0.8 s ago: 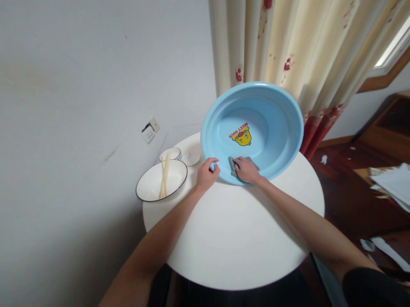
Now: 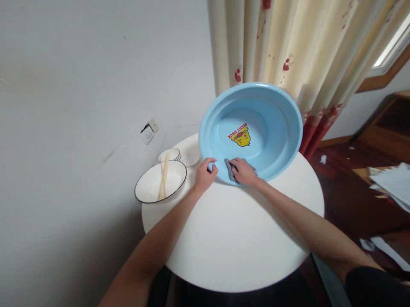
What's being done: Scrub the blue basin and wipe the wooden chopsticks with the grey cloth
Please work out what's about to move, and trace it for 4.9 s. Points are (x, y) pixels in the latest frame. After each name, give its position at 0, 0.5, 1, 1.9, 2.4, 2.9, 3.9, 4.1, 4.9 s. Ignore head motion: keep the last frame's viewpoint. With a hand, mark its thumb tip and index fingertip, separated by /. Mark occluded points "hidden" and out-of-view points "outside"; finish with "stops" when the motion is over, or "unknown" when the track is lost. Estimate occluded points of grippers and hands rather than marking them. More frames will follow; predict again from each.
grey cloth: (236, 170) (234, 169) (248, 164) (232, 170) (241, 167) (250, 163) (235, 170) (234, 170) (252, 163)
right hand: (233, 167)/(227, 162) (231, 167)/(225, 161) (242, 164)/(239, 164) (229, 167)/(223, 161) (237, 166)/(233, 161) (242, 165)/(240, 163) (232, 168)/(226, 161) (232, 168)/(226, 161) (243, 165)/(243, 164)

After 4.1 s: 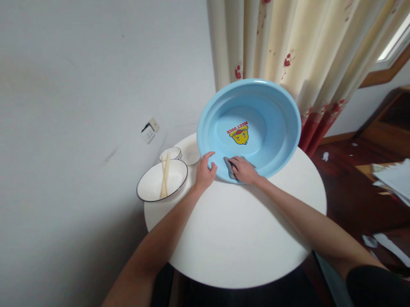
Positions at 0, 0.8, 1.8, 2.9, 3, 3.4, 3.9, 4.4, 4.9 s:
grey cloth: (234, 168) (252, 160) (232, 169) (245, 163) (243, 164) (231, 168) (235, 167) (250, 162) (247, 163)
right hand: (232, 166)/(226, 159) (244, 163)/(243, 161) (229, 168)/(223, 160) (239, 164)/(238, 162) (237, 165)/(236, 162) (230, 168)/(222, 159) (232, 165)/(226, 158) (242, 163)/(242, 163) (240, 164)/(238, 163)

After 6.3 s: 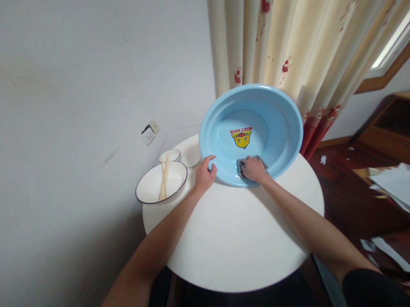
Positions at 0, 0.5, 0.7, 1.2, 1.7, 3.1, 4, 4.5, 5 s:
grey cloth: (251, 165) (241, 169) (235, 171) (235, 170) (245, 167) (245, 166) (246, 165) (235, 170) (235, 170)
left hand: (213, 165)/(215, 157) (213, 165)/(215, 158) (212, 165)/(215, 158) (211, 163)/(212, 155) (214, 161)/(208, 149) (215, 166)/(216, 159) (216, 166)/(213, 152) stops
right hand: (243, 165)/(242, 164) (237, 167)/(232, 163) (232, 169)/(226, 163) (233, 168)/(227, 162) (239, 166)/(238, 165) (239, 165)/(237, 164) (239, 165)/(239, 165) (232, 168)/(228, 161) (232, 168)/(228, 162)

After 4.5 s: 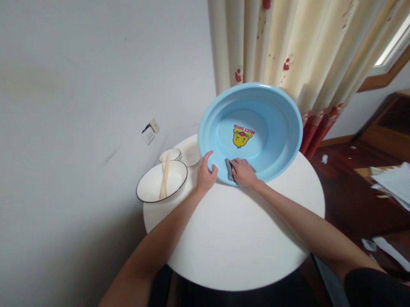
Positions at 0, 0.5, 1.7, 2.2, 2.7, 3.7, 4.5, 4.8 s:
grey cloth: (235, 170) (235, 169) (246, 165) (234, 170) (241, 168) (246, 166) (236, 169) (249, 164)
right hand: (232, 168)/(228, 161) (232, 168)/(228, 161) (239, 166)/(238, 165) (231, 168)/(226, 163) (237, 167)/(234, 165) (239, 166)/(239, 165) (233, 168)/(228, 161) (241, 167)/(241, 165)

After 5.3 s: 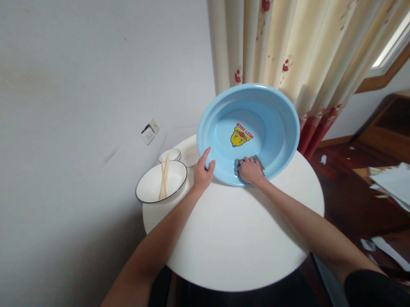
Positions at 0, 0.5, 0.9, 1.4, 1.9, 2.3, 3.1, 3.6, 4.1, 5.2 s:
grey cloth: (247, 165) (246, 165) (233, 170) (235, 169) (250, 164) (249, 164) (233, 171) (242, 167) (245, 166) (232, 169)
left hand: (213, 161)/(209, 149) (212, 163)/(204, 148) (211, 164)/(210, 151) (211, 164)/(211, 152) (210, 164)/(210, 152) (210, 164)/(210, 152) (209, 163)/(210, 152) (210, 164)/(210, 152) (211, 162)/(209, 151) (213, 166)/(215, 157)
right hand: (239, 167)/(240, 165) (239, 166)/(239, 166) (231, 169)/(225, 163) (233, 167)/(227, 162) (241, 166)/(240, 164) (240, 167)/(241, 165) (231, 169)/(225, 163) (236, 167)/(234, 164) (239, 166)/(238, 166) (229, 167)/(225, 160)

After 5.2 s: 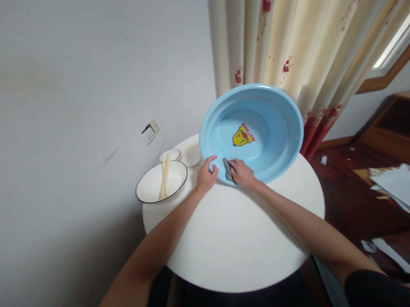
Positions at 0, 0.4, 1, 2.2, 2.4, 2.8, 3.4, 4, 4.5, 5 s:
grey cloth: (233, 170) (239, 168) (247, 165) (238, 169) (246, 166) (250, 165) (238, 169) stops
left hand: (214, 166)/(216, 157) (213, 166)/(215, 157) (212, 162)/(209, 151) (213, 165)/(213, 153) (213, 165)/(213, 153) (214, 163)/(210, 152) (218, 167)/(217, 155) stops
right hand: (230, 167)/(226, 161) (235, 167)/(232, 164) (240, 166)/(241, 166) (234, 167)/(230, 162) (239, 167)/(237, 164) (242, 166)/(240, 164) (234, 167)/(230, 161) stops

